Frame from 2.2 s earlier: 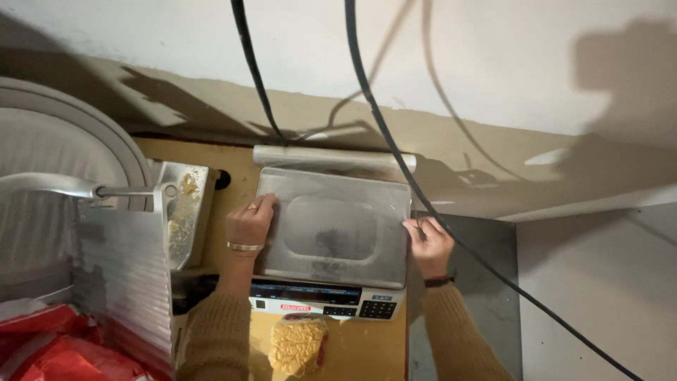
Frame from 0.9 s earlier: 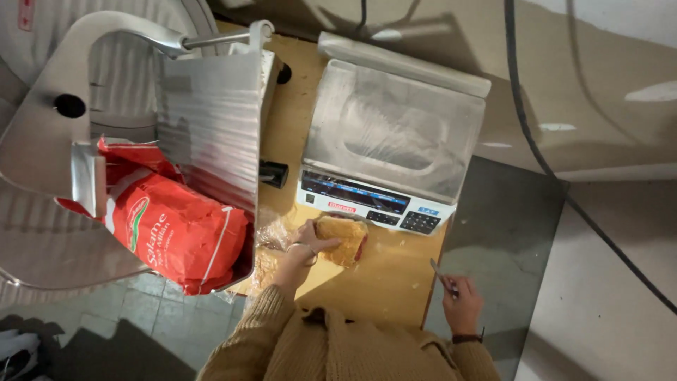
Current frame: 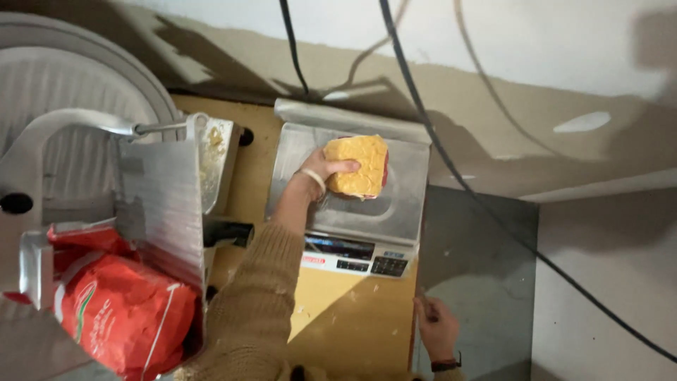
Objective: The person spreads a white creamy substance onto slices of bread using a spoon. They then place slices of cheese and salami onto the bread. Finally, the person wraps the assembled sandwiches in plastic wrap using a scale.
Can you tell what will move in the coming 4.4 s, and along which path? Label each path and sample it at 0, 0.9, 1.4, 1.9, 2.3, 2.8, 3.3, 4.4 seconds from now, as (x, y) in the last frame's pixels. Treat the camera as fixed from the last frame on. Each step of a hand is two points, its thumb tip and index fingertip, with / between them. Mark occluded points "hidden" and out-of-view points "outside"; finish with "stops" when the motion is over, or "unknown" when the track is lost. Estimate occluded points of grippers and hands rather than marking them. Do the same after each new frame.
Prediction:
salami sandwich: (357, 166) (354, 152) (354, 152) (354, 152) (354, 152) (354, 152) (354, 152) (370, 122)
table knife: (426, 305) (431, 263) (440, 281) (440, 206) (441, 142) hidden hidden hidden
sheet of clear plastic wrap: (351, 196) (348, 199) (344, 201) (345, 181) (370, 142) (367, 118) (369, 127) (381, 93)
left hand: (357, 168)/(356, 151) (279, 232)/(262, 225) (253, 233)/(253, 237) (257, 182)/(264, 213) (281, 95)/(307, 90) (267, 105)/(294, 88) (235, 113)/(273, 102) (352, 142)/(384, 99)
right hand: (417, 301)/(423, 299) (414, 272)/(413, 267) (420, 287)/(415, 288) (408, 223)/(406, 213) (432, 133)/(435, 135) (437, 107)/(434, 108) (443, 131)/(438, 129) (384, 137)/(386, 98)

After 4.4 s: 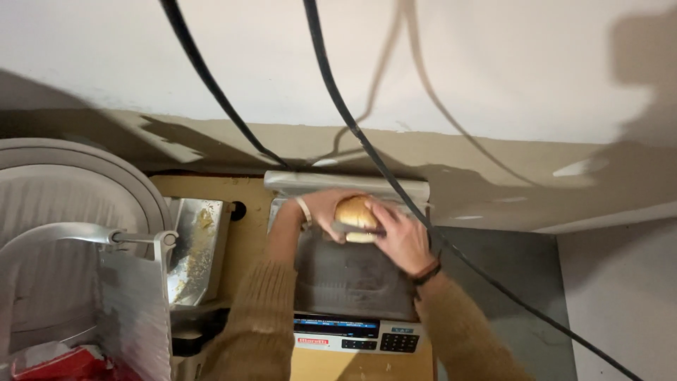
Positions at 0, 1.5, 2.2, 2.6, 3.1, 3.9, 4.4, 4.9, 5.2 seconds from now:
salami sandwich: (358, 217) (337, 283) (334, 317) (334, 317) (334, 317) (356, 295) outside outside outside
table knife: hidden (400, 295) (327, 266) (286, 250) (351, 299) (432, 360) (456, 340) (453, 328) (455, 326)
sheet of clear plastic wrap: (358, 217) (341, 273) (338, 291) (353, 294) (352, 285) (362, 286) outside outside outside
left hand: (338, 245)/(370, 196) (284, 281)/(298, 292) (263, 271)/(264, 262) (280, 244)/(274, 223) (277, 244)/(277, 220) (347, 304)/(364, 276) outside unknown
right hand: (371, 237)/(370, 202) (393, 307)/(391, 306) (391, 302)/(391, 294) (311, 248)/(322, 246) (438, 282)/(452, 286) (436, 374)/(439, 377) (447, 351)/(440, 358) (431, 313)/(426, 306) (452, 310)/(437, 298)

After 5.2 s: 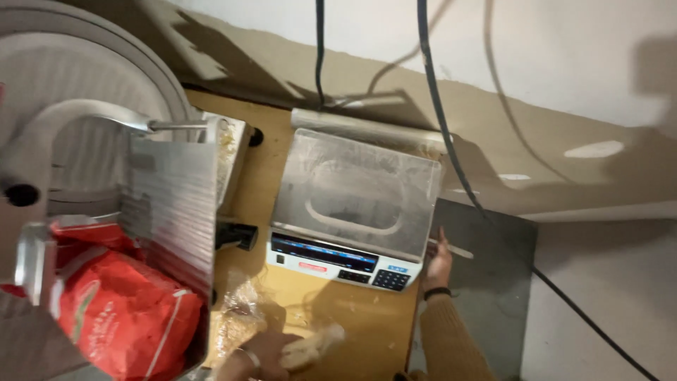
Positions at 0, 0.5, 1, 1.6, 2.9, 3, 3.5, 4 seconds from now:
salami sandwich: (298, 352) (305, 342) (325, 352) outside outside outside outside outside
table knife: (451, 249) (438, 244) (441, 281) stops
sheet of clear plastic wrap: (311, 346) (316, 332) (326, 339) (368, 372) outside outside outside outside
left hand: (290, 374)/(303, 344) (298, 367)/(306, 329) (303, 377)/(322, 332) outside/(369, 364) outside outside outside outside
right hand: (447, 241)/(433, 232) (448, 242)/(442, 234) (390, 340)/(366, 327) outside/(373, 361) outside outside outside outside

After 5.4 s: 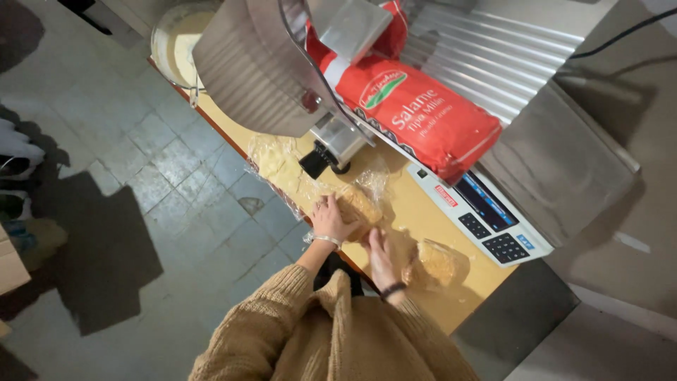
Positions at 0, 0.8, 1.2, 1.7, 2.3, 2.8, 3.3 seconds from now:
plastic-wrapped salami sandwich: (357, 212) (414, 284) (436, 325) (479, 347) (474, 337) (513, 349) (494, 340)
left hand: (359, 223)/(333, 194) (413, 298)/(427, 264) (441, 343)/(457, 305) outside/(490, 317) (398, 264)/(395, 283) (496, 376)/(506, 326) (488, 364)/(497, 305)
right hand: (375, 231)/(377, 225) (462, 269)/(470, 245) (555, 331)/(547, 304) outside/(476, 307) (493, 353)/(486, 307) (498, 362)/(510, 321) (523, 360)/(536, 308)

